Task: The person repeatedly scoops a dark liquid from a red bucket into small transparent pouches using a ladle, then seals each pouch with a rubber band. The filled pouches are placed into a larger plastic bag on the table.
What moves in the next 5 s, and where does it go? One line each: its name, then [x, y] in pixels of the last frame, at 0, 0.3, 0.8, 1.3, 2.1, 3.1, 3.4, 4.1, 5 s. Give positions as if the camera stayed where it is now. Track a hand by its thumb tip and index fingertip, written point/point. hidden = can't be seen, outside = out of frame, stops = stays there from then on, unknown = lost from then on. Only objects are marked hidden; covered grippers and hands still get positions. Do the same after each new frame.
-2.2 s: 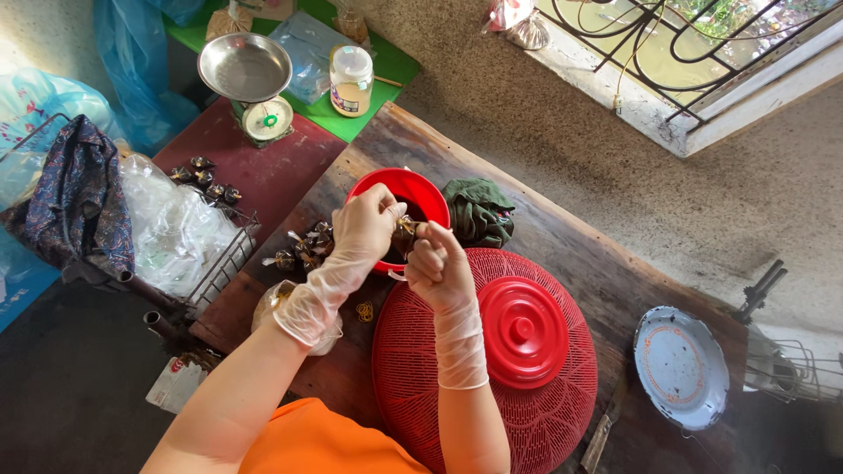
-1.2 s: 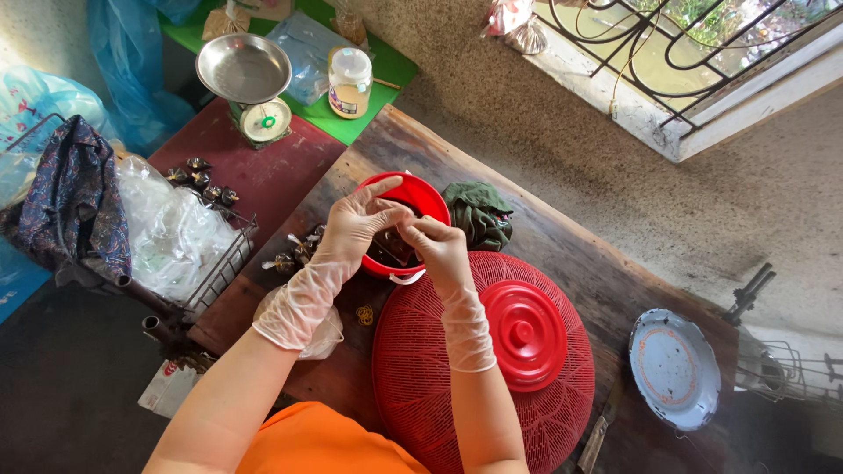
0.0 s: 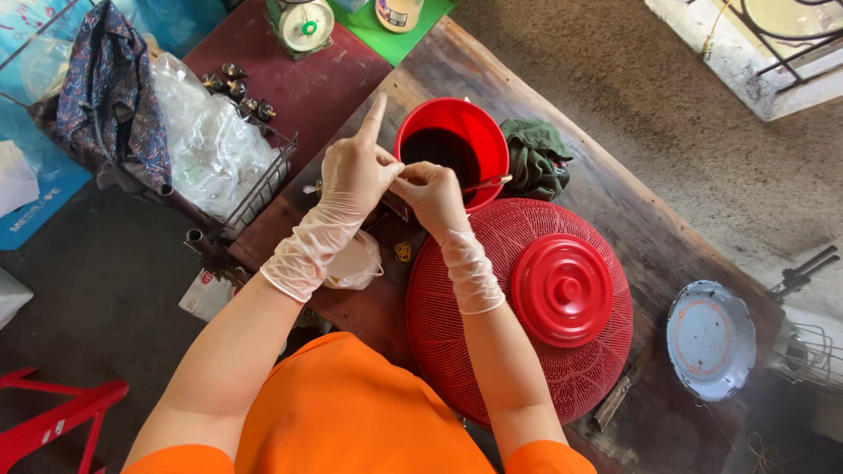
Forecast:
small clear sauce pouch: [396, 200] [384, 198] stops
small clear sauce pouch: hidden hidden hidden hidden [374, 214] [396, 207] [395, 224] [381, 232] [408, 191]
plastic bag of empty pouches: [349, 259] [349, 259] [318, 258] [338, 258] [335, 273] stops
left hand: [401, 166]/[381, 89] [354, 182]/[330, 184] [320, 207]/[317, 227] [325, 235]/[319, 235] [370, 219]/[370, 212] [403, 206]/[397, 178] [416, 181]/[417, 170] [420, 204]/[405, 201] [401, 187]/[407, 187]
right hand: [390, 180]/[395, 179] [387, 216]/[395, 217] [344, 235]/[350, 233] [351, 267]/[354, 264] [404, 223]/[388, 213] [413, 199]/[416, 177] [414, 199]/[421, 190] [428, 200]/[423, 212] [422, 190]/[420, 181]

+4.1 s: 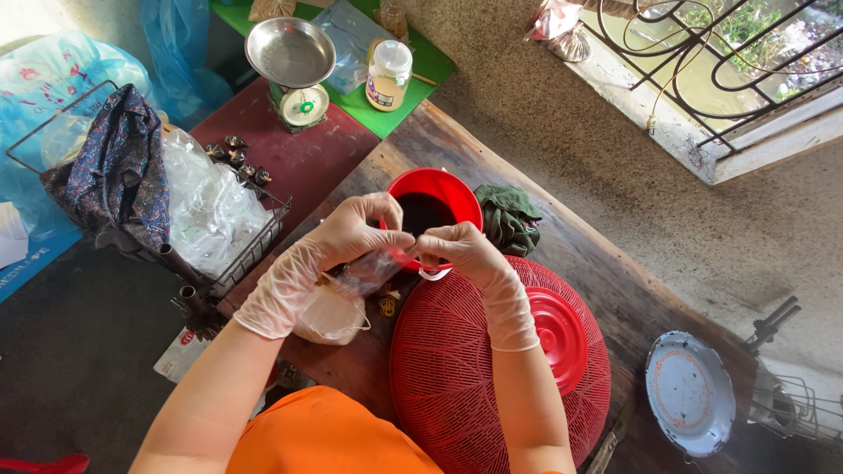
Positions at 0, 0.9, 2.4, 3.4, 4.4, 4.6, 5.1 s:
small clear sauce pouch: [375, 267] [400, 234] [412, 215] [356, 224] [382, 211] stops
metal ladle: [469, 235] [469, 235] [469, 235] [434, 236] [447, 216] [438, 232] [442, 228]
left hand: [410, 242]/[397, 240] [394, 231]/[399, 230] [391, 198]/[399, 192] [351, 211]/[360, 199] [377, 214]/[386, 206] stops
right hand: [417, 241]/[413, 252] [412, 234]/[410, 226] [391, 242]/[384, 247] [438, 242]/[444, 238] [454, 228]/[458, 218] [446, 242]/[448, 230] [479, 235]/[473, 230]

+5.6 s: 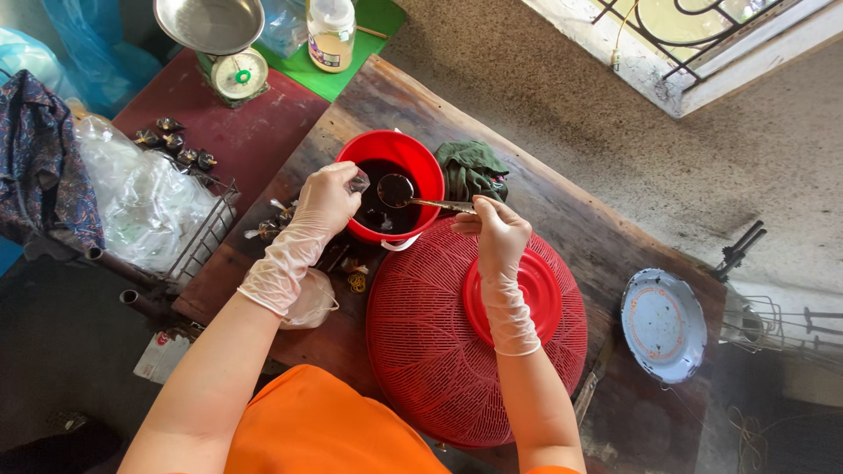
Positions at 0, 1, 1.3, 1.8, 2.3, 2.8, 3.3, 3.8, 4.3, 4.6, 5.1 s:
small clear sauce pouch: [357, 183] [401, 180] [400, 178] [369, 173] [374, 173] [391, 184] [393, 179] [381, 174] [389, 171] [391, 159] [417, 133]
metal ladle: [421, 200] [455, 173] [446, 172] [427, 189] [439, 198] [452, 177] [444, 168] [438, 202] [427, 215] [413, 220] [413, 220]
left hand: [358, 192]/[358, 174] [404, 193]/[401, 169] [403, 190]/[400, 165] [372, 187]/[369, 161] [376, 189]/[375, 163] [392, 198]/[393, 174] [395, 191]/[397, 170] [383, 180]/[384, 162] [388, 177]/[391, 161] [389, 163]/[392, 147] [417, 133]/[421, 118]
right hand: [482, 199]/[474, 194] [504, 211]/[506, 192] [488, 230]/[493, 212] [435, 218]/[438, 206] [486, 208]/[482, 200] [524, 213]/[519, 199] [504, 225]/[505, 207] [466, 218]/[467, 207] [435, 212]/[442, 205] [467, 200]/[481, 190] [444, 195]/[436, 184]

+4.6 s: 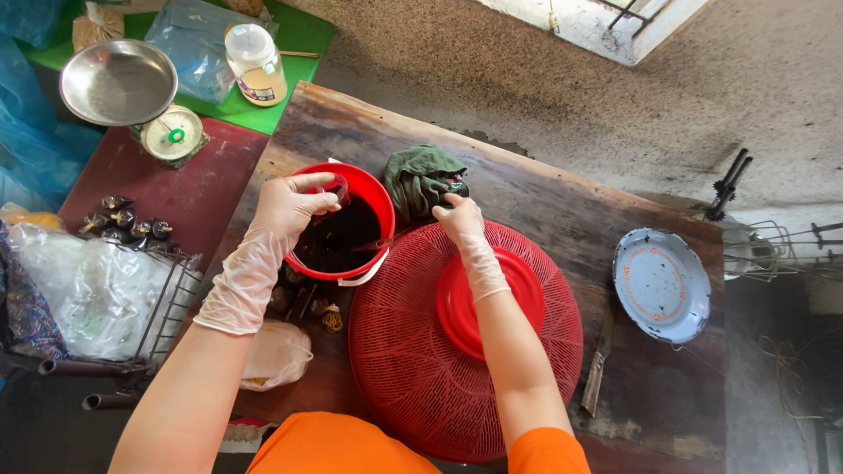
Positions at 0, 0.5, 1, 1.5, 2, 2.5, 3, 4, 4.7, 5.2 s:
small clear sauce pouch: [336, 194] [357, 159] [407, 144] [416, 150] [430, 159] [506, 234] [502, 331] [475, 303] [456, 307] [438, 311]
dark green cloth: [425, 182] [432, 189] [433, 145] [444, 175] [426, 201] [409, 193] stops
left hand: [334, 198]/[334, 181] [356, 160]/[358, 142] [411, 151]/[407, 133] [417, 148]/[416, 132] [425, 160]/[425, 143] [506, 244]/[514, 222] [511, 309]/[510, 316] [491, 281]/[477, 272] [464, 290]/[470, 279] [437, 309]/[447, 291]
right hand: [433, 209]/[446, 194] [413, 206]/[403, 196] [425, 172]/[438, 139] [435, 201]/[451, 172] [416, 200]/[429, 188] [516, 246]/[503, 241] [520, 336]/[518, 331] [490, 306]/[490, 302] [481, 301]/[481, 296] [467, 300]/[461, 290]

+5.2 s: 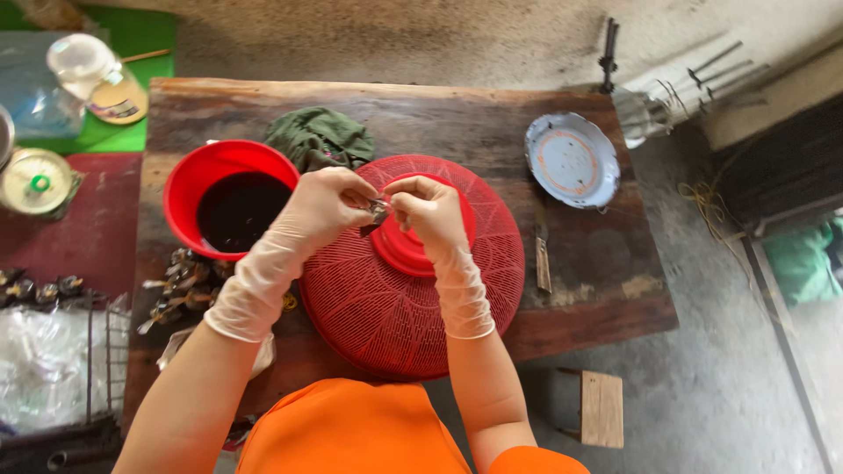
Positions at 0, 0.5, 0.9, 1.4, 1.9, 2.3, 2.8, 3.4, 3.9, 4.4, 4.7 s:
small clear sauce pouch: [373, 217] [338, 217] [298, 224] [211, 235] [145, 284] [156, 280] [191, 280] [214, 300] [190, 282] [216, 233] [285, 216]
yellow rubber band: hidden hidden hidden hidden hidden [292, 288] [241, 251] [211, 268] [217, 253] [225, 204] [237, 230]
left hand: [371, 215]/[374, 196] [334, 211]/[331, 199] [317, 222]/[315, 195] [216, 225]/[203, 215] [144, 267]/[122, 266] [156, 272]/[143, 271] [196, 272]/[184, 267] [219, 290]/[209, 282] [181, 261]/[171, 267] [213, 204]/[197, 217] [248, 185]/[244, 203]
right hand: [395, 198]/[387, 192] [344, 201]/[348, 189] [296, 216]/[299, 202] [285, 251]/[283, 246] [300, 283]/[302, 285] [291, 286]/[294, 284] [247, 254]/[244, 242] [212, 263]/[205, 256] [258, 217]/[256, 232] [239, 198]/[260, 213] [226, 226]/[232, 244]

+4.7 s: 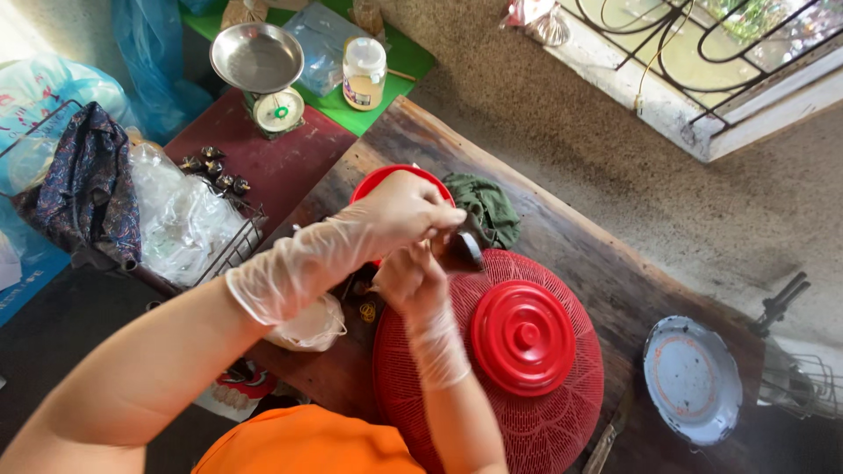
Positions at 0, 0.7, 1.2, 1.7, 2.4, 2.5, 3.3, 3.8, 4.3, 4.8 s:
small clear sauce pouch: [462, 250] [401, 241] [381, 241] [374, 228] [367, 235] [366, 235] [362, 245] [339, 246] [354, 267] [352, 269]
plastic bag of empty pouches: [307, 321] [307, 321] [307, 321] [307, 321] [307, 321] [307, 321] [307, 321] [307, 321] [309, 302] [300, 297]
yellow rubber band: [429, 237] [406, 222] [384, 228] [377, 221] [380, 228] [378, 230] hidden hidden hidden hidden
left hand: [457, 214]/[444, 222] [403, 215]/[394, 218] [376, 211]/[374, 218] [360, 207]/[373, 209] [369, 208]/[369, 213] [369, 208]/[368, 215] [374, 217]/[361, 219] [346, 228]/[348, 225] [305, 291]/[294, 296] [294, 280]/[299, 259]
right hand: [428, 231]/[423, 245] [418, 220]/[413, 223] [405, 222]/[392, 217] [382, 238]/[380, 221] [376, 255]/[386, 253] [371, 256]/[381, 259] [385, 219]/[388, 204] [356, 232]/[357, 228] [364, 258]/[365, 265] [328, 281]/[333, 279]

